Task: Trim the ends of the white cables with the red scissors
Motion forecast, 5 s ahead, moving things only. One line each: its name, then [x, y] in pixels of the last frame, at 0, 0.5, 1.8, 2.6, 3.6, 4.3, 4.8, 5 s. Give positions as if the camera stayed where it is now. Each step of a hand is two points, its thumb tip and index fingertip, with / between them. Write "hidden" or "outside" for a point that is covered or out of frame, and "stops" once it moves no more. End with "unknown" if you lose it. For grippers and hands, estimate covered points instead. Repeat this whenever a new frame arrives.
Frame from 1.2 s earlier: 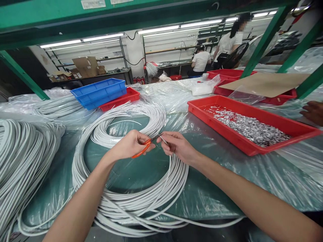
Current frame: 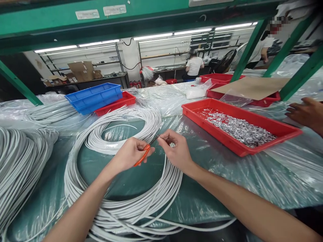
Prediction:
red-handled scissors: [146, 151] [145, 148] [143, 151] [143, 142] [142, 141] stops
white cable: [166, 159] [165, 157] [167, 167] [166, 168] [164, 166] [165, 166] [163, 163] [162, 163]
left hand: [154, 152]/[145, 159] [153, 151]/[141, 155] [156, 153]/[146, 160] [155, 143]/[151, 143] [158, 142]/[151, 145] [155, 146]/[150, 147] [157, 144]/[149, 145] [157, 145]/[150, 145]
right hand: [159, 137]/[162, 143] [158, 135]/[158, 145] [159, 139]/[161, 146] [154, 142]/[155, 150] [153, 141]/[153, 151] stops

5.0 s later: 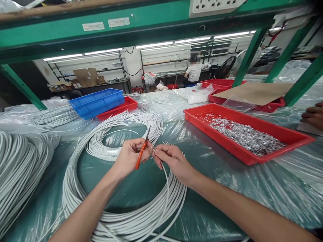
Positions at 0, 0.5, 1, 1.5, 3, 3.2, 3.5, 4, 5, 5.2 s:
red-handled scissors: [143, 148] [143, 149] [143, 154] [144, 149] [146, 148] [146, 149] [146, 149] [146, 151] [147, 154] [147, 154]
white cable: [165, 172] [162, 174] [165, 182] [169, 165] outside outside stops
left hand: [159, 153]/[152, 152] [157, 154]/[152, 154] [159, 158]/[155, 158] [145, 151]/[141, 155] [146, 152]/[144, 153] unknown
right hand: [153, 149]/[155, 160] [153, 149]/[155, 160] [153, 162]/[156, 170] [162, 147]/[163, 150] outside outside [192, 234]/[187, 224] [180, 214]/[181, 211] [181, 211]/[187, 211] [190, 225]/[187, 219]

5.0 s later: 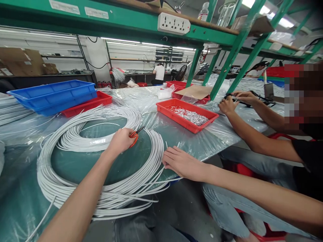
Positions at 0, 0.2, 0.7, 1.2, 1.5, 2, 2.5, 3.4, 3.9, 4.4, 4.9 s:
red-handled scissors: [134, 136] [134, 137] [135, 137] [135, 138] [135, 138] [136, 138] [136, 138] [137, 138] [129, 131] stops
white cable: [165, 163] [166, 159] [166, 159] [166, 159] [166, 159] [166, 159] [164, 161] [168, 159] [147, 145] [151, 146] [152, 142]
left hand: [136, 137]/[131, 141] [136, 137]/[132, 141] [137, 139]/[132, 142] [137, 138]/[132, 142] [137, 139]/[133, 142] [137, 139]/[132, 142] [137, 139]/[132, 142] [135, 140]/[135, 143] [137, 122]/[132, 132] [143, 127]/[136, 134] [143, 129]/[136, 134]
right hand: [164, 165]/[167, 165] [170, 166]/[168, 166] [183, 183]/[179, 183] [177, 204]/[179, 207] [183, 206]/[184, 211] [179, 190]/[176, 188] [166, 146]/[171, 145] [166, 147]/[167, 145] [139, 135]/[142, 135] [142, 137]/[144, 135] [143, 128]/[140, 137]

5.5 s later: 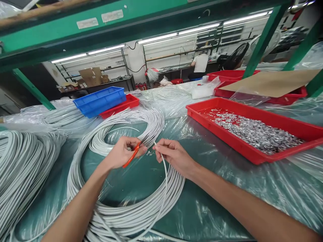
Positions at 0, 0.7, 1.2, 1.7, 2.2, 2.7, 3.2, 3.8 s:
red-handled scissors: [135, 151] [142, 155] [143, 154] [145, 156] stops
left hand: [148, 151]/[138, 155] [154, 158]/[142, 164] [155, 158]/[145, 165] [155, 158]/[148, 164] [157, 160]/[149, 167] [156, 161]/[144, 169] stops
right hand: [154, 146]/[156, 152] [155, 145]/[157, 151] [157, 144]/[157, 151] [156, 143]/[155, 150] [157, 144]/[160, 151] [160, 146]/[165, 152] [157, 147]/[158, 152] [158, 146]/[159, 152]

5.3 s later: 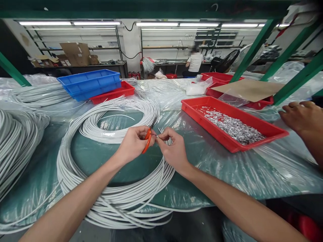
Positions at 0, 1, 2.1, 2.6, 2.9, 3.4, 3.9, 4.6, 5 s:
red-handled scissors: [148, 139] [147, 139] [144, 140] [143, 142] [142, 142] [145, 145] stops
white cable: [164, 160] [163, 161] [164, 152] [165, 155] [166, 156] [170, 161] [168, 160] [165, 156] [164, 155]
left hand: [156, 141]/[155, 139] [154, 141]/[153, 140] [144, 142]/[135, 143] [148, 144]/[136, 148] [146, 145]/[134, 146] [145, 148]/[140, 152] [144, 148]/[141, 152] [144, 147]/[140, 153] [149, 147]/[142, 153]
right hand: [157, 136]/[162, 143] [156, 137]/[159, 142] [161, 130]/[158, 138] [159, 135]/[158, 144] [159, 136]/[156, 142] [160, 142]/[163, 150] [159, 142]/[157, 148] [156, 140]/[159, 146] [156, 138]/[159, 143]

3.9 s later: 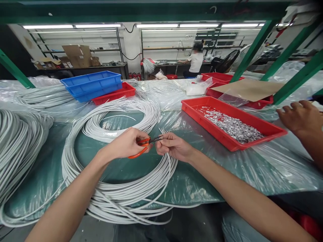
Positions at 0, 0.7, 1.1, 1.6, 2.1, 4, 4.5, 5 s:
red-handled scissors: [145, 144] [144, 143] [145, 144] [145, 142] [146, 143] hidden [144, 140] [140, 134]
white cable: [168, 158] [165, 154] [165, 154] [164, 152] [166, 153] [166, 157] [165, 163] [164, 157]
right hand: [159, 141]/[158, 147] [156, 139]/[160, 144] [157, 137]/[160, 142] [158, 134]/[158, 143] [158, 137]/[158, 143] [155, 138]/[153, 145] [153, 143]/[151, 147] [155, 137]/[154, 142]

